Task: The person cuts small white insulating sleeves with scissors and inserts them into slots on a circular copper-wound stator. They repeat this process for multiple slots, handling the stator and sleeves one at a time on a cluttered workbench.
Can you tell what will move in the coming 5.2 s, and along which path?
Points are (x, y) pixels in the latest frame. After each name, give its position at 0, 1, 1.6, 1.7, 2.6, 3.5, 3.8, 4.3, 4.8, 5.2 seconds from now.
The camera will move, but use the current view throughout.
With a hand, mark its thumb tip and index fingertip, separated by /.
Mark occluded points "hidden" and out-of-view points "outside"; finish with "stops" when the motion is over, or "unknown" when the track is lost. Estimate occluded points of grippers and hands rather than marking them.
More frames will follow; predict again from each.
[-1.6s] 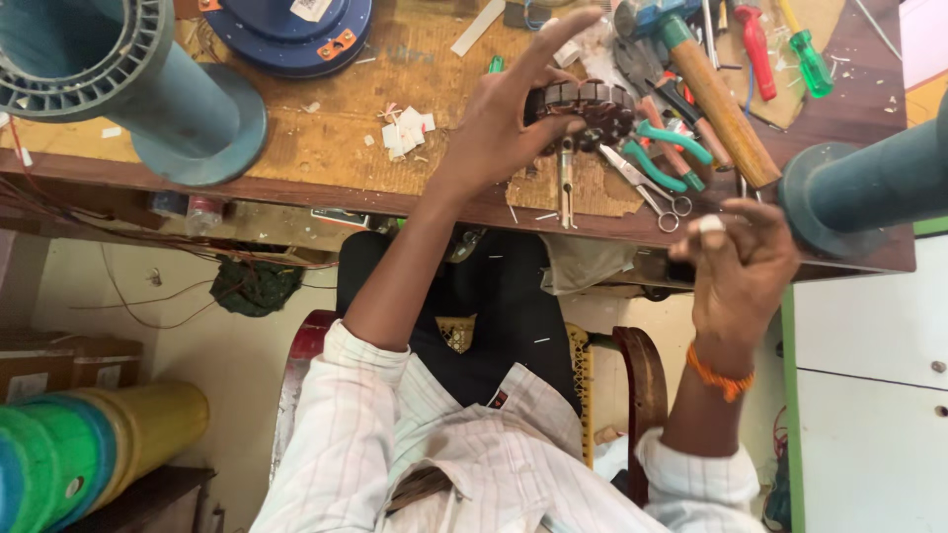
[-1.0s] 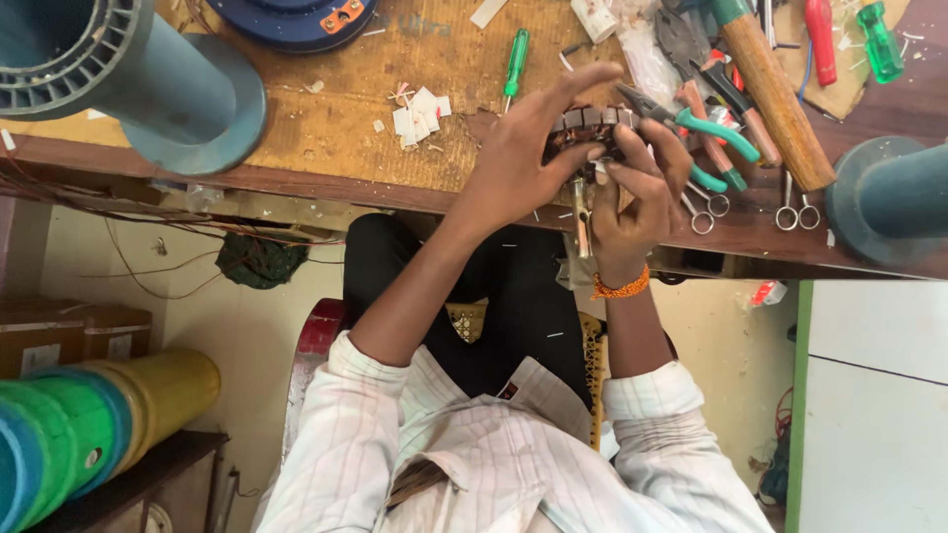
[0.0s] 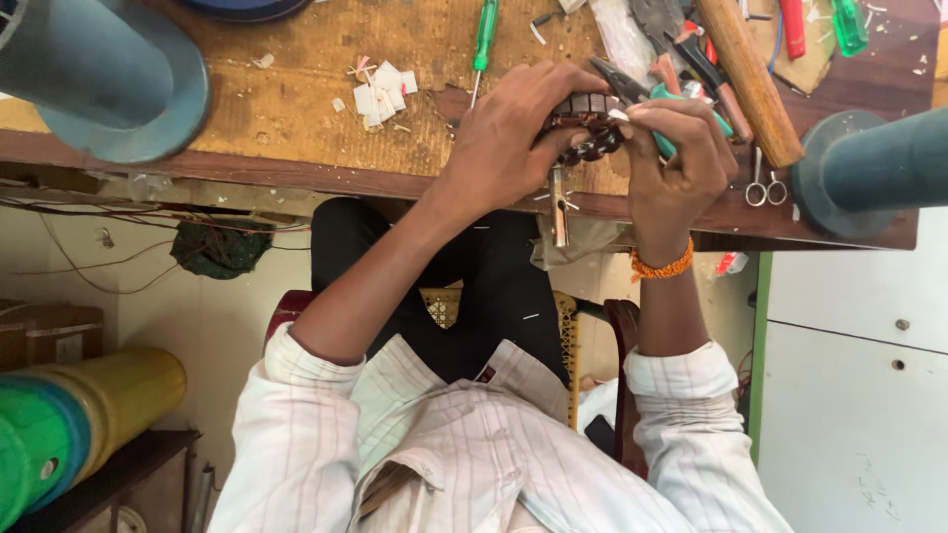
circular copper-wound stator: (587, 121) (587, 125) (598, 123) (600, 122) (585, 116) (567, 136) (557, 127) (560, 144) (582, 181) (585, 182)
small white insulating sleeve: (618, 116) (605, 123) (607, 130) (605, 129) hidden (583, 145) (575, 136) (569, 150) (587, 211) (590, 213)
left hand: (582, 136)/(594, 85) (597, 122)/(597, 91) (601, 144)/(597, 93) (602, 144)/(596, 93) (596, 127)/(583, 91) (575, 164)/(587, 113) (572, 152)/(566, 101) (566, 156)/(559, 122) (592, 210)/(565, 179) (596, 226)/(565, 189)
right hand: (622, 112)/(643, 113) (631, 133)/(629, 126) (631, 138)/(632, 134) (625, 129)/(619, 120) (616, 120)/(598, 115) (586, 153)/(601, 104) (583, 140)/(589, 90) (577, 153)/(584, 109) (588, 215)/(607, 159) (588, 220)/(605, 169)

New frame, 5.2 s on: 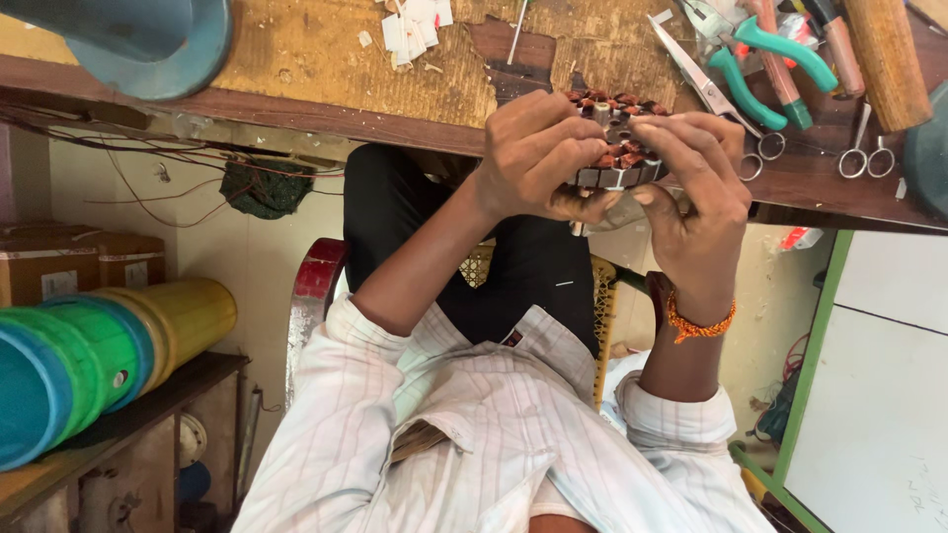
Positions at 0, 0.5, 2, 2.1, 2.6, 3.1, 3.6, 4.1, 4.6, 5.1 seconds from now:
circular copper-wound stator: (616, 141) (616, 135) (661, 83) (679, 78) (669, 77) (688, 80) (660, 83) (636, 64) (610, 66) (641, 74)
left hand: (624, 194)/(592, 147) (619, 187)/(583, 148) (671, 119)/outside (682, 117)/outside (669, 114)/outside (659, 92)/outside (623, 100)/outside (599, 57)/outside (582, 76)/(615, 53) (614, 92)/(623, 71)
right hand: (614, 187)/(643, 125) (603, 183)/(631, 131) (715, 150)/(726, 117) (736, 140)/(756, 107) (681, 128)/(707, 82) (709, 83)/(722, 67) (660, 130)/(710, 68) (647, 108)/(697, 45) (637, 109)/(666, 61) (660, 100)/(678, 75)

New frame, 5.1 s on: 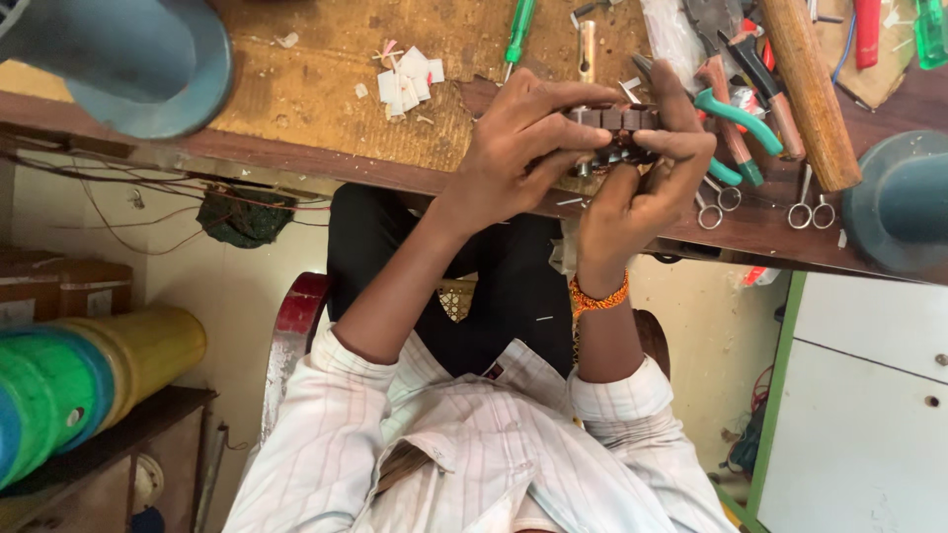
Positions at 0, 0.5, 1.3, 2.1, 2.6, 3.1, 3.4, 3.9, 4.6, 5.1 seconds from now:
circular copper-wound stator: (613, 133) (614, 116) (572, 99) (580, 99) stops
long steel scissors: (810, 185) (810, 185) (810, 185) (810, 185) (810, 185) (810, 185) (796, 190) (777, 197) (782, 205) (713, 242)
left hand: (592, 154)/(600, 138) (580, 123)/(601, 120) (582, 111)/outside unknown
right hand: (632, 161)/(647, 143) (626, 140)/(643, 120) (603, 112)/(618, 20) unknown

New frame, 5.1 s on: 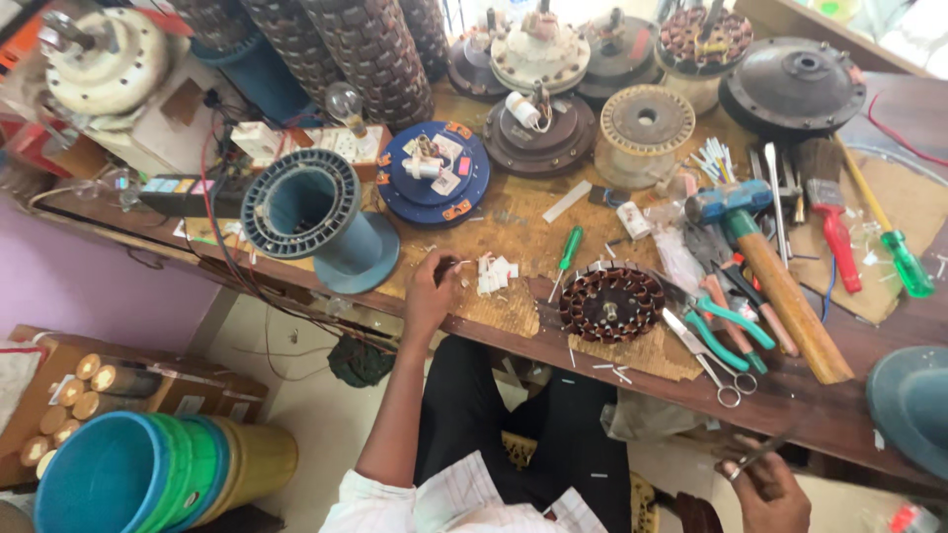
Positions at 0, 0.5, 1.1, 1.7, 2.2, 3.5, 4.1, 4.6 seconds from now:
long steel scissors: (767, 447) (693, 445) (670, 430) (617, 424) (616, 393) (582, 405) (581, 411) (638, 413)
small white insulating sleeve: (464, 265) (569, 408) (598, 442) (584, 407) (571, 375) (570, 358) (566, 362) (547, 406)
left hand: (466, 255)/(462, 248) (566, 404)/(563, 349) (589, 447)/(594, 426) (560, 442)/(572, 439) (571, 379)/(578, 367) (569, 345)/(570, 346) (565, 349)/(568, 349) (553, 416)/(563, 372)
right hand: (720, 451)/(736, 421) (606, 458)/(624, 404) (603, 446)/(614, 432) (563, 438)/(579, 431) (592, 427)/(599, 404) (576, 491)/(570, 463) (579, 499)/(574, 481) (572, 450)/(589, 406)

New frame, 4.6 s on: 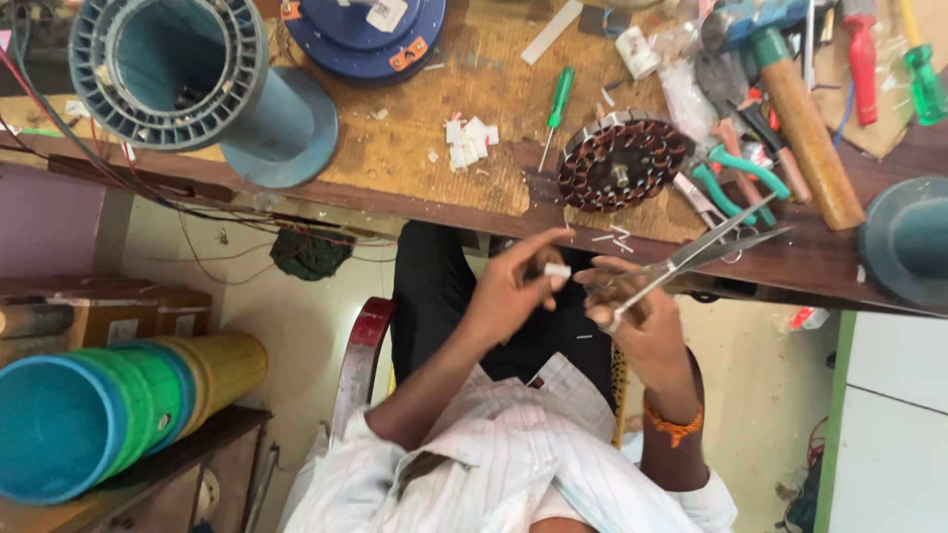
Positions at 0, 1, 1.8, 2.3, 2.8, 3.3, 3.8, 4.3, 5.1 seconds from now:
long steel scissors: (674, 266) (632, 266) (583, 302) (589, 287) (591, 288) (591, 289) (642, 283) (586, 297) (578, 312)
small white insulating sleeve: (557, 271) hidden (574, 245) (571, 240) (574, 242) (573, 242) (589, 250) (567, 255) (564, 261)
left hand: (564, 280)/(571, 233) (570, 305)/(583, 296) (573, 237)/(571, 235) (569, 230)/(568, 228) (574, 231)/(572, 229) (573, 228)/(569, 231) (577, 240)/(580, 237) (558, 249)/(565, 243) (563, 253)/(564, 254)
right hand: (589, 310)/(598, 264) (577, 302)/(592, 275) (574, 379)/(554, 335) (578, 369)/(568, 335) (582, 371)/(571, 338) (584, 371)/(582, 354) (612, 357)/(590, 312) (564, 383)/(556, 331) (566, 375)/(565, 361)

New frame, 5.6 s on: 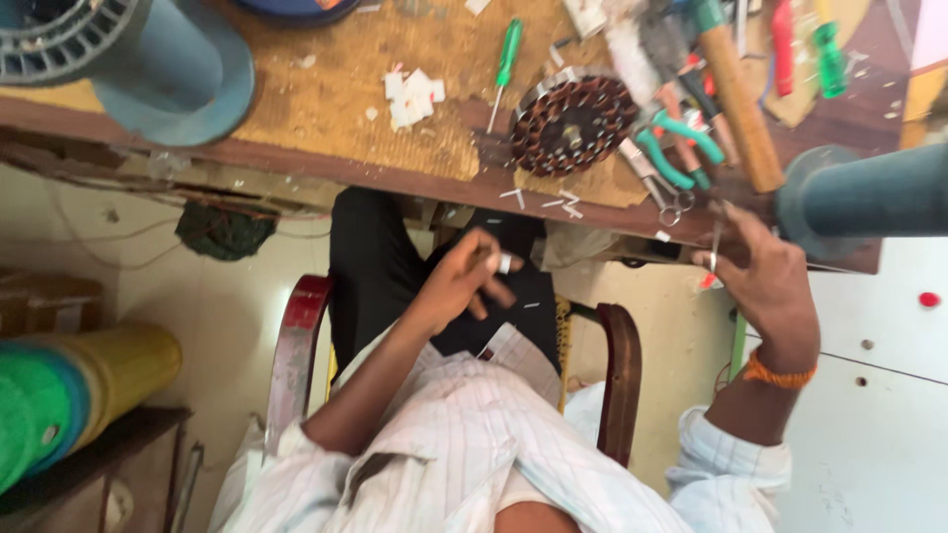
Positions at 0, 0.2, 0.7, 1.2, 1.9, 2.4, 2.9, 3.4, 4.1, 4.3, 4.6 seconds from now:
long steel scissors: (715, 237) (674, 177) (652, 171) (645, 180) stops
small white insulating sleeve: (502, 262) (499, 278) (524, 260) (521, 244) (509, 256) (514, 241) (527, 247) (528, 270) (490, 286) (484, 291) (470, 313)
left hand: (498, 255)/(498, 256) (500, 273)/(499, 271) (520, 259)/(517, 255) (515, 246)/(513, 242) (503, 256)/(505, 253) (508, 243)/(505, 239) (521, 249)/(520, 245) (516, 268)/(522, 257) (485, 284)/(486, 279) (471, 287)/(470, 282) (465, 305)/(467, 305)
right hand: (698, 257)/(720, 204) (679, 207)/(703, 184) (665, 188)/(667, 150) (525, 250)/(527, 236) (519, 263)/(521, 260) (517, 243)/(518, 231) (530, 247)/(526, 242) (525, 267)/(531, 253) (502, 294)/(506, 283) (490, 298)/(496, 287) (479, 322)/(484, 319)

